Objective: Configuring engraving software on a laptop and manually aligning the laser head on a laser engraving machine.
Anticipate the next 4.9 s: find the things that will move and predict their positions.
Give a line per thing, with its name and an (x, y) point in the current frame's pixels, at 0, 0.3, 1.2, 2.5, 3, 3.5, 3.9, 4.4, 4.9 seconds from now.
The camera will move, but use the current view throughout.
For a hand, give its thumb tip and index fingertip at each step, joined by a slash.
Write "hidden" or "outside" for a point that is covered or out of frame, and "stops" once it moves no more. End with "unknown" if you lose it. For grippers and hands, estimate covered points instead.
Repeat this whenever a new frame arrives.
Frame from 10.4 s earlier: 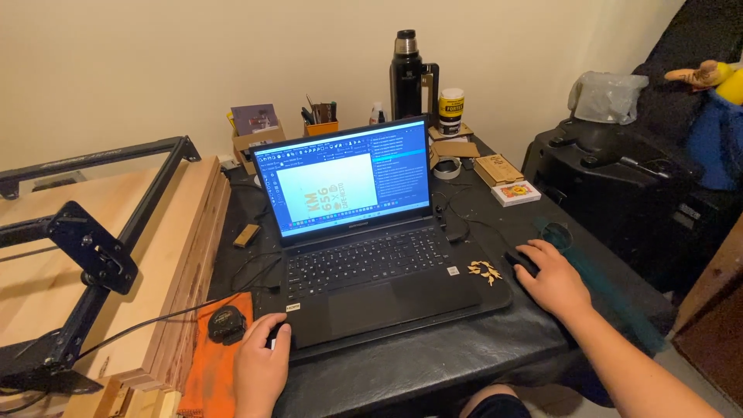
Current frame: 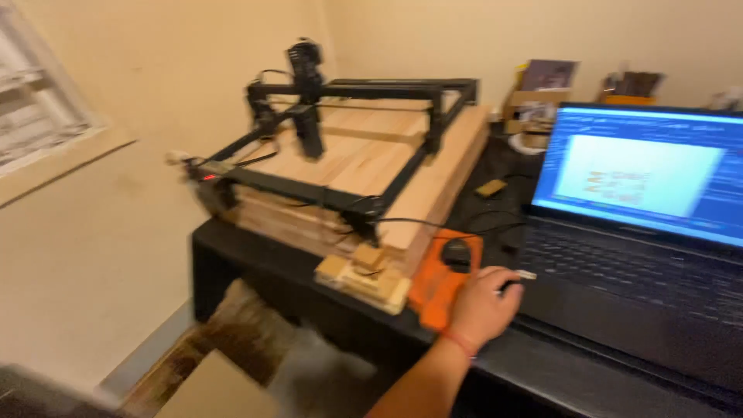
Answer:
black laser head module: (308, 130) (308, 130) (308, 130) (308, 130) (308, 130) (298, 130) (293, 129) (296, 131) (302, 127)
left hand: (517, 286)/(519, 278) (513, 289)/(517, 281) (513, 289)/(515, 285) (557, 323)/(556, 332) (294, 118)/(284, 115) (300, 125)/(286, 128) (298, 132)/(290, 137) (302, 135)/(293, 140) (309, 132)/(293, 137)

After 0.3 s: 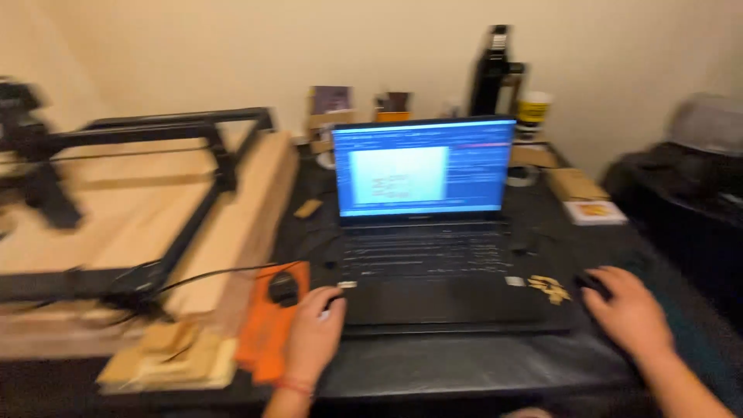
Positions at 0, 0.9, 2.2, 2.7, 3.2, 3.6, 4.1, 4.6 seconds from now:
black laser head module: (51, 195) (51, 195) (51, 195) (51, 195) (31, 200) (22, 201) (30, 202) (43, 193)
left hand: (340, 301)/(342, 292) (339, 302)/(342, 297) (354, 331)/(358, 337) (7, 188)/outside (32, 194)/(7, 201) (32, 203)/(20, 211) (42, 205)/(28, 214) (56, 198)/(30, 209)

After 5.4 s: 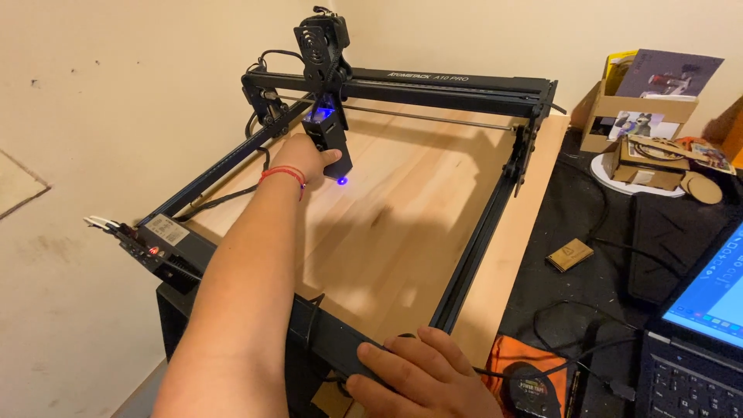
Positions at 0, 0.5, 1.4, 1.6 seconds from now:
black laser head module: (329, 144) (337, 138) (351, 142) (351, 143)
left hand: (338, 155)/(316, 160) (345, 145)/(331, 146) (360, 148)/(348, 148) (361, 149)/(349, 148)

